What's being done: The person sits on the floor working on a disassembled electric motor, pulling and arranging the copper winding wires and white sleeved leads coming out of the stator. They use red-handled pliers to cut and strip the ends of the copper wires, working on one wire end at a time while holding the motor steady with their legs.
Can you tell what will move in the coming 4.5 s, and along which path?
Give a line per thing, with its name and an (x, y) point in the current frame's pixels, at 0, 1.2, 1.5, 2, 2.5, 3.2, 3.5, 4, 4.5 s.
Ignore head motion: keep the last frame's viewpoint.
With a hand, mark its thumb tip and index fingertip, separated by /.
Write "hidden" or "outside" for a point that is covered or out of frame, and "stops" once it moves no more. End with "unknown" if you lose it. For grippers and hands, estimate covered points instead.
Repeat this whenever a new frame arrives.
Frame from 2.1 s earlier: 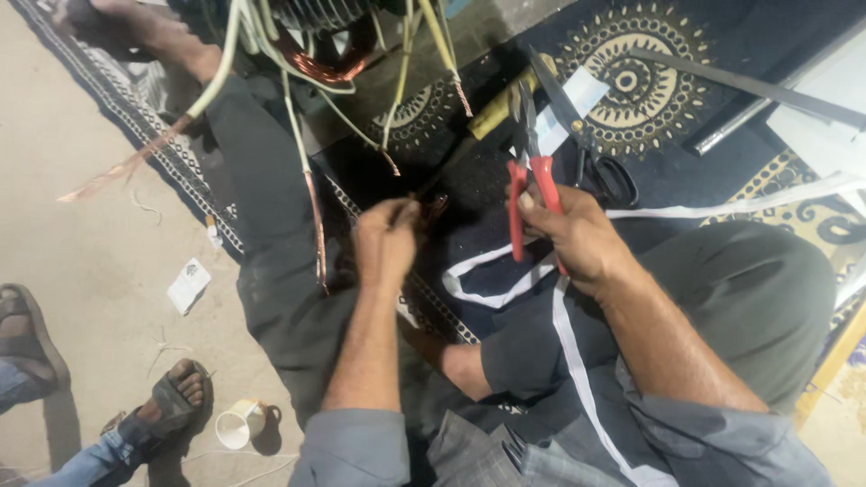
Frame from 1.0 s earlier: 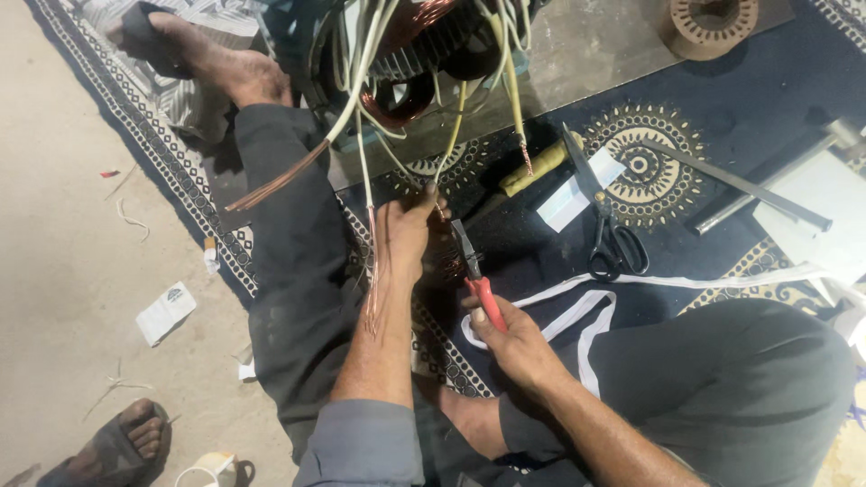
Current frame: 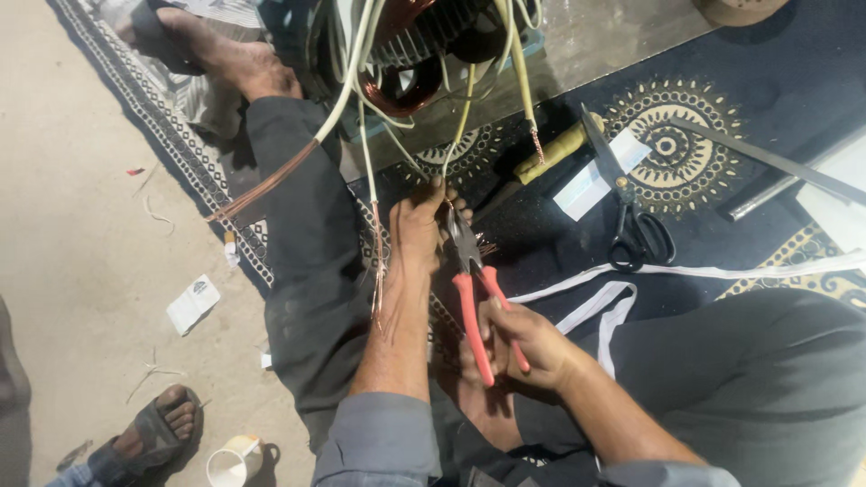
red-handled pliers: (474, 277) (499, 255) (490, 264) (513, 251) (513, 245) (522, 248) (519, 251) (515, 238) (512, 245)
left hand: (438, 180)/(448, 187) (447, 174)/(456, 184) (444, 174)/(456, 188) (447, 173)/(457, 181) (454, 172)/(463, 175) stops
right hand: (499, 298)/(488, 331) (508, 298)/(516, 273) (501, 296)/(496, 302) (518, 301)/(526, 258) (538, 289)/(525, 255) (540, 299)/(526, 254) (542, 308)/(528, 256) (543, 283)/(525, 242) (539, 293)/(519, 249)

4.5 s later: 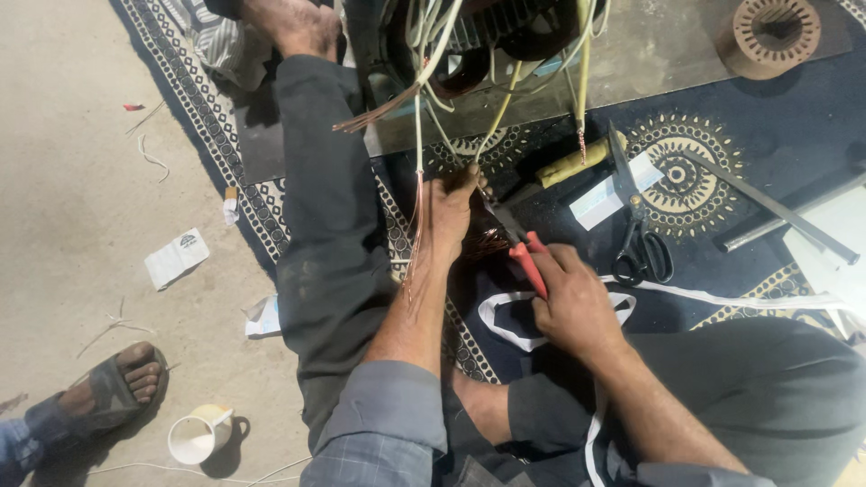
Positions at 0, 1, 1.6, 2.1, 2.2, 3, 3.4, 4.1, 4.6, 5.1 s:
red-handled pliers: (524, 246) (574, 238) (558, 241) (559, 244) (569, 245) (590, 227) (588, 232) (579, 244) (571, 237) (559, 239)
thin yellow-sleeved wire lead: (491, 129) (550, 98) stops
thick yellow-sleeved wire lead: (582, 99) (582, 99) (573, 84) (556, 86) (556, 87) (553, 93) (542, 95) (524, 102) (534, 108) (543, 91)
left hand: (480, 164)/(484, 166) (478, 190)/(483, 210) (577, 118)/(544, 145) (555, 120)/(548, 152) (558, 121)/(552, 149) (566, 122)/(557, 150) (560, 123)/(554, 150) (543, 137)/(539, 154) (532, 217)/(532, 221) (557, 115)/(543, 149)
right hand: (543, 296)/(531, 251) (561, 279)/(559, 253) (554, 267)/(538, 290) (554, 280)/(532, 276) (553, 286)/(561, 251) (577, 274)/(603, 236) (573, 266)/(593, 251) (572, 264)/(554, 266) (555, 274)/(558, 255) (548, 273)/(554, 251)

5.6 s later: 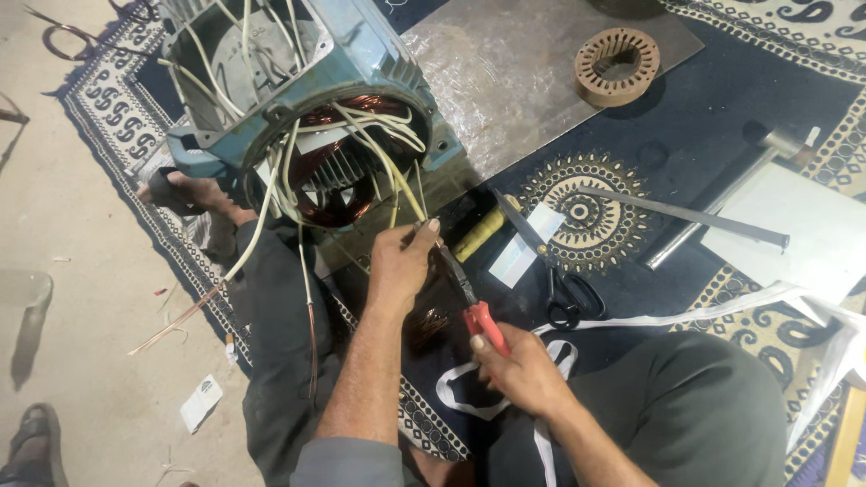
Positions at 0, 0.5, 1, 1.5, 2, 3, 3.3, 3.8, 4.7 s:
red-handled pliers: (476, 313) (496, 308) (481, 314) (457, 321) (447, 332) (432, 343) (425, 349) (414, 360) (413, 356)
thin yellow-sleeved wire lead: (394, 214) (394, 214) (394, 214) (394, 214) (379, 237) (387, 244) (390, 236) (392, 241) (384, 250)
left hand: (434, 223)/(439, 243) (439, 247)/(448, 265) (472, 353)/(471, 359) (367, 282)/(389, 287) (388, 265)/(399, 269) (374, 276)/(382, 278) (381, 283)/(384, 281) (384, 282)/(387, 292) (341, 283)/(363, 295)
right hand: (475, 341)/(480, 357) (489, 331)/(487, 343) (480, 345)/(488, 352) (464, 359)/(474, 327) (450, 366)/(446, 357) (435, 369)/(442, 385) (426, 373)/(431, 388) (410, 384)/(414, 406) (415, 378)/(420, 399)

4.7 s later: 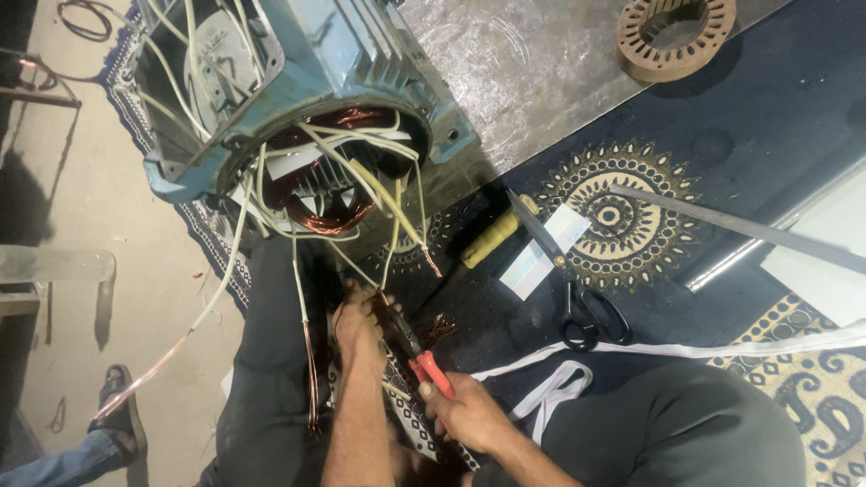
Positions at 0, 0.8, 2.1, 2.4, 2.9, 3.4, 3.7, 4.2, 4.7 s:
red-handled pliers: (421, 360) (426, 352) (435, 379) (445, 362) (434, 364) (428, 367) (452, 354) (444, 345) (428, 360)
thin yellow-sleeved wire lead: (391, 250) (395, 242) (397, 247) (400, 243) (400, 248) (401, 246) (406, 235) (409, 233) (404, 239)
left hand: (351, 281)/(376, 290) (391, 283)/(390, 278) (395, 314)/(407, 316) (374, 280)/(401, 286) (391, 277)/(399, 285) (391, 277)/(398, 283) (397, 274)/(403, 280) (401, 270)/(410, 276) (393, 270)/(403, 277)
right hand: (421, 384)/(428, 402) (424, 376)/(428, 389) (433, 415)/(442, 410) (444, 399)/(453, 379) (436, 406)/(430, 386) (445, 386)/(444, 416) (451, 393)/(454, 371) (448, 389)/(456, 349) (448, 382)/(445, 411)

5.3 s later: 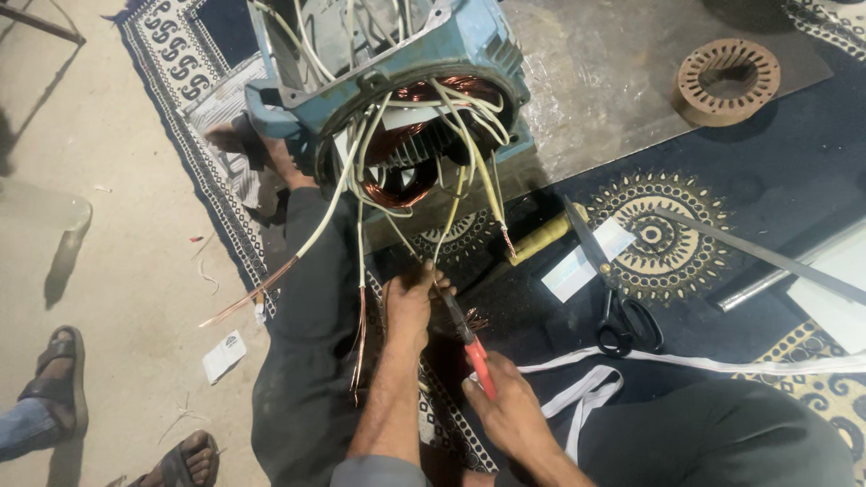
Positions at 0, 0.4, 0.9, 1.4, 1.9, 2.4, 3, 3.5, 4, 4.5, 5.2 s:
red-handled pliers: (474, 348) (456, 353) (475, 362) (477, 358) (473, 345) (460, 357) (507, 340) (496, 336) (533, 309) (532, 312) (512, 321)
left hand: (431, 261)/(436, 269) (428, 264)/(432, 269) (433, 290)/(446, 297) (419, 265)/(427, 273) (429, 267)/(433, 275) (428, 265)/(435, 274) (443, 296)/(454, 306) (461, 322)/(460, 323) (485, 235)/(486, 245) (496, 215)/(489, 244) (494, 216)/(485, 238)
right hand: (470, 386)/(476, 360) (464, 374)/(458, 403) (473, 393)/(475, 391) (471, 396)/(482, 371) (473, 387)/(484, 355) (473, 374)/(468, 405) (492, 364)/(487, 379) (486, 365)/(489, 378) (518, 347)/(532, 319) (523, 355)/(540, 318) (506, 354)/(515, 349)

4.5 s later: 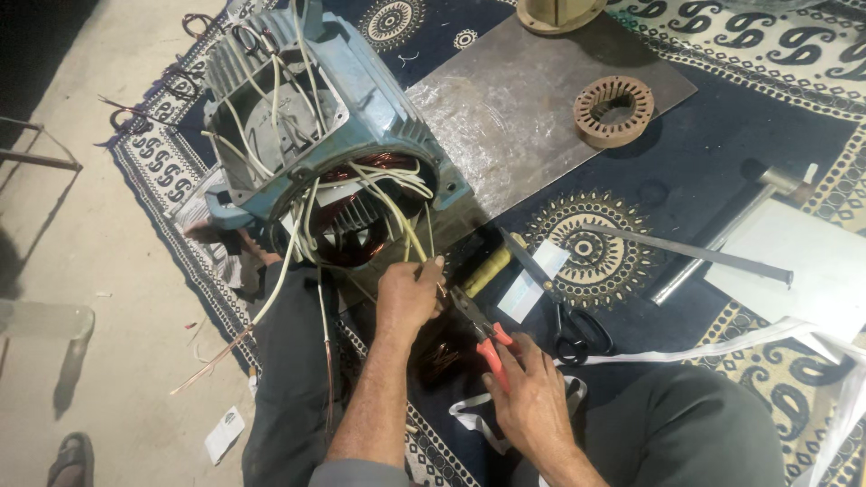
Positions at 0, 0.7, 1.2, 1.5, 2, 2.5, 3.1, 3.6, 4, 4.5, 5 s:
red-handled pliers: (491, 338) (477, 351) (474, 360) (496, 341) (529, 321) (535, 332) (514, 320) (443, 389) (446, 401) (442, 413) (444, 413)
left hand: (439, 258)/(440, 284) (438, 260)/(438, 279) (448, 281)/(450, 298) (467, 373)/(456, 358) (420, 390)/(409, 377) (491, 449)/(473, 441) (308, 272)/(280, 263) (276, 256)/(258, 240) (367, 416)/(375, 413) (399, 378)/(404, 376) (404, 368)/(419, 373)
right hand: (490, 380)/(499, 342) (475, 382)/(486, 376) (465, 383)/(461, 393) (485, 359)/(478, 370) (510, 336)/(507, 345) (509, 337)/(506, 344) (499, 341)/(503, 353) (448, 419)/(463, 412) (459, 436)/(464, 405) (451, 429)/(455, 410) (466, 276)/(484, 269)

